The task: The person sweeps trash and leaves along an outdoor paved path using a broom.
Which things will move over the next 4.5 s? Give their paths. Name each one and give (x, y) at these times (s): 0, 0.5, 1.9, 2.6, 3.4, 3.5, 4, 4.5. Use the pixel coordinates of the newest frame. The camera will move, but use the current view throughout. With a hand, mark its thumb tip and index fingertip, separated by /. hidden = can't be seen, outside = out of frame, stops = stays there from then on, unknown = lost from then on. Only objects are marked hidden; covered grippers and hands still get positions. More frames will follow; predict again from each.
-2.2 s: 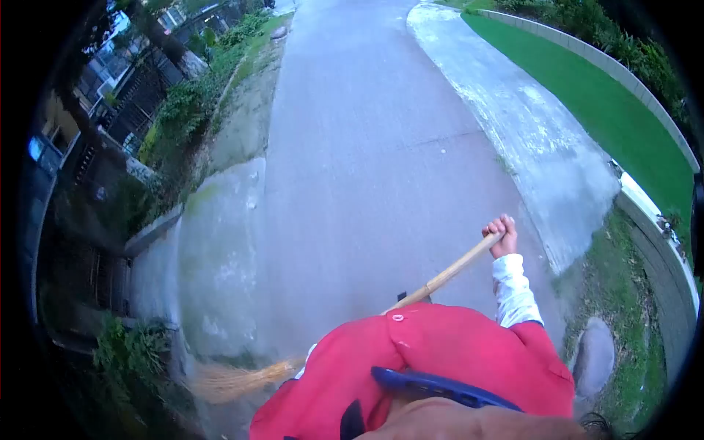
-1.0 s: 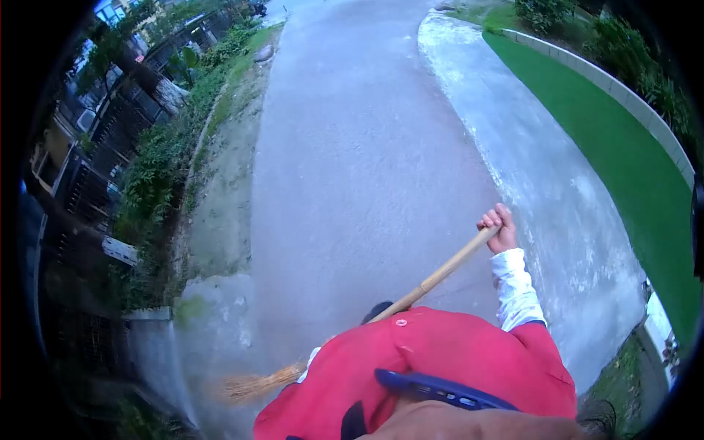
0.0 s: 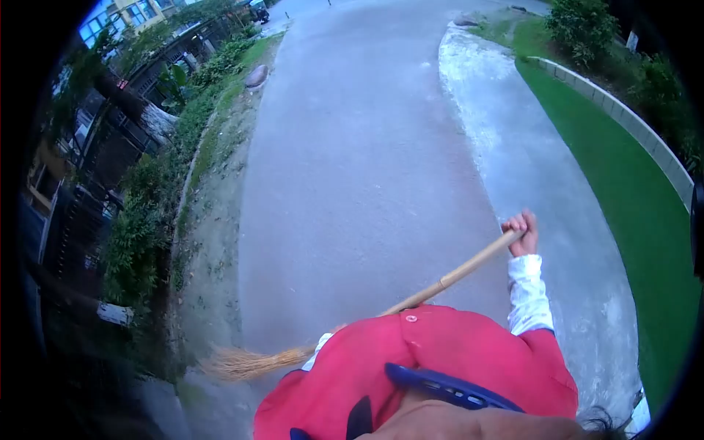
straw broom with bamboo handle: (387, 312) (387, 133) (397, 16) (404, 12) outside outside outside outside
right hand: (528, 212)/(528, 220) (455, 75)/(455, 79) (432, 1)/(432, 2) outside outside outside outside outside

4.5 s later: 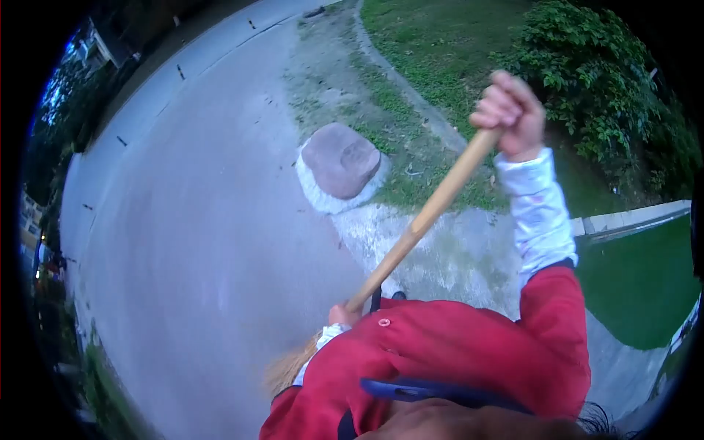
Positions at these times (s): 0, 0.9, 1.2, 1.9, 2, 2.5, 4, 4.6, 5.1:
straw broom with bamboo handle: (376, 278) (250, 150) (272, 125) (236, 118) (238, 120) (254, 77) (162, 121) (167, 90) (151, 106)
left hand: (360, 305)/(352, 306) (269, 178)/(267, 176) (298, 147)/(297, 142) (232, 158)/(233, 157) (238, 160)/(238, 159) (268, 89)/(270, 88) (167, 151)/(166, 154) (175, 99)/(176, 99) (152, 122)/(152, 122)
right hand: (511, 80)/(519, 101) (337, 31)/(351, 36) (322, 45)/(332, 53) (275, 56)/(279, 58) (270, 58)/(275, 59) (250, 60)/(254, 65) (163, 87)/(164, 87) (173, 64)/(176, 64) (162, 80)/(162, 78)

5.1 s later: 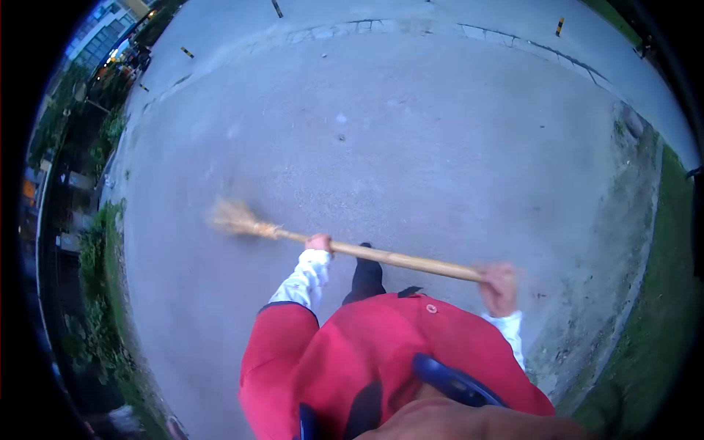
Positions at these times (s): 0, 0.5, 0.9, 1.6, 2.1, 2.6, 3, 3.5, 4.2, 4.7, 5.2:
straw broom with bamboo handle: (354, 251) (412, 163) (411, 119) (271, 67) (360, 34) (314, 13) (297, 2) outside outside outside outside
left hand: (330, 250)/(329, 243) (420, 184)/(426, 184) (416, 139)/(419, 136) (273, 98)/(274, 94) (369, 50)/(374, 49) (317, 25)/(318, 25) (295, 22)/(297, 21) outside outside outside outside
right hand: (488, 280)/(494, 277) (508, 321)/(498, 333) (552, 288)/(541, 294) (306, 21)/(311, 21) (293, 37)/(287, 45) outside/(353, 3) outside outside outside outside outside

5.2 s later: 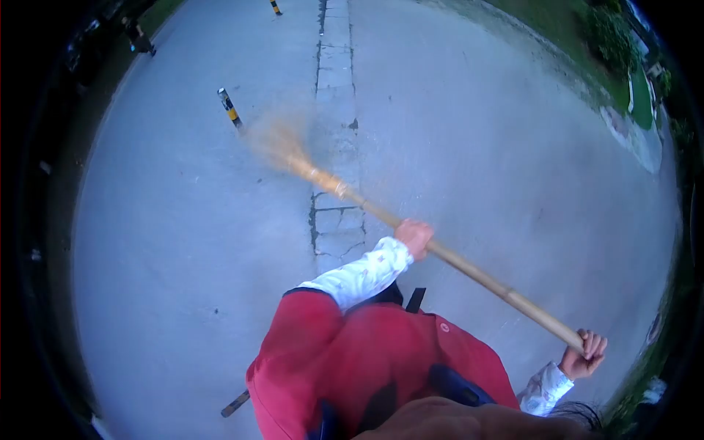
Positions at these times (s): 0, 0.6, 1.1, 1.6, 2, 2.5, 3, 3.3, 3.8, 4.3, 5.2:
straw broom with bamboo handle: (429, 244) (422, 236) (207, 238) (208, 176) (210, 112) (175, 89) (233, 41) (269, 29) (260, 70) (307, 48) (268, 1)
left hand: (422, 244)/(425, 239) (425, 240)/(434, 233) (226, 246)/(225, 241) (231, 183)/(231, 178) (225, 117)/(225, 114) (181, 118)/(181, 115) (252, 64)/(255, 62) (282, 45)/(288, 42) (269, 100)/(272, 97) (319, 62)/(322, 60) (279, 23)/(281, 22)
right hand: (603, 354)/(595, 353) (544, 424)/(539, 419) (308, 95)/(317, 108) (263, 130)/(279, 143) (263, 120)/(275, 126) (192, 35)/(198, 34) (220, 16)/(226, 21) (224, 37)/(228, 47) (277, 48)/(282, 61) (299, 78)/(304, 95) outside

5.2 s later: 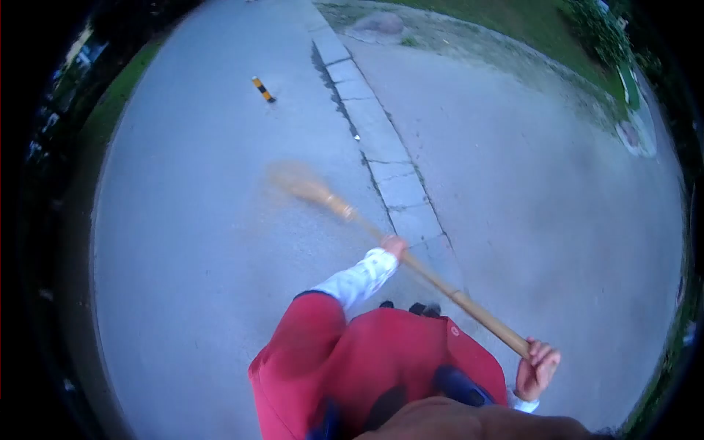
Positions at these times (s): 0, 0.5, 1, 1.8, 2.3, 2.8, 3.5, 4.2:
straw broom with bamboo handle: (410, 260) (445, 154) (317, 105) (394, 52) (318, 179) (372, 109) (453, 135) (572, 129)
left hand: (401, 254)/(403, 251) (444, 169)/(449, 166) (291, 138)/(291, 135) (400, 74)/(402, 73) (310, 196)/(312, 200) (371, 124)/(373, 126) (439, 153)/(442, 154) (565, 138)/(567, 140)
right hand: (543, 368)/(544, 365) (601, 288)/(597, 297) (383, 65)/(388, 64) (380, 53)/(382, 68) (73, 165)/(84, 161) (223, 153)/(222, 145) (278, 59)/(289, 62) (608, 107)/(599, 108)

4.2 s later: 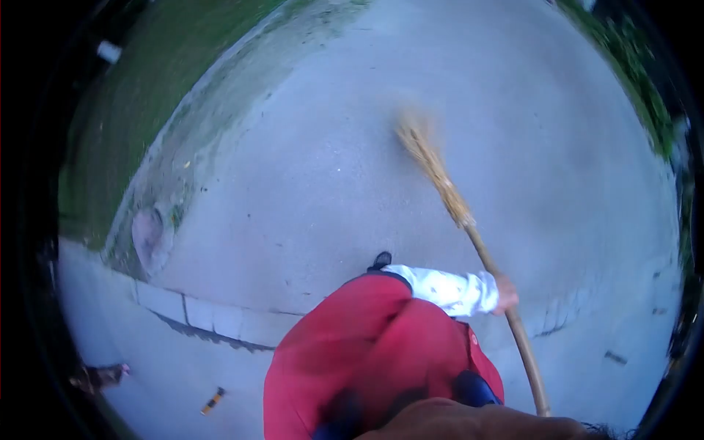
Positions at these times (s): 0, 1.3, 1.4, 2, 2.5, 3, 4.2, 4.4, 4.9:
straw broom with bamboo handle: (497, 284) (428, 162) (417, 142) (367, 19) (344, 145) (254, 157) (177, 116) (192, 76) (288, 43)
left hand: (499, 308)/(501, 303) (441, 225)/(438, 228) (427, 192)/(422, 196) (367, 33)/(364, 30) (357, 199)/(351, 200) (277, 184)/(271, 185) (195, 142)/(193, 141) (208, 90)/(208, 88) (291, 53)/(293, 53)
right hand: outside (364, 20)/(369, 23) outside outside (333, 15)/(332, 16) (274, 22)/(279, 21) (195, 42)/(201, 41) (214, 10)/(221, 10) (340, 17)/(340, 26)

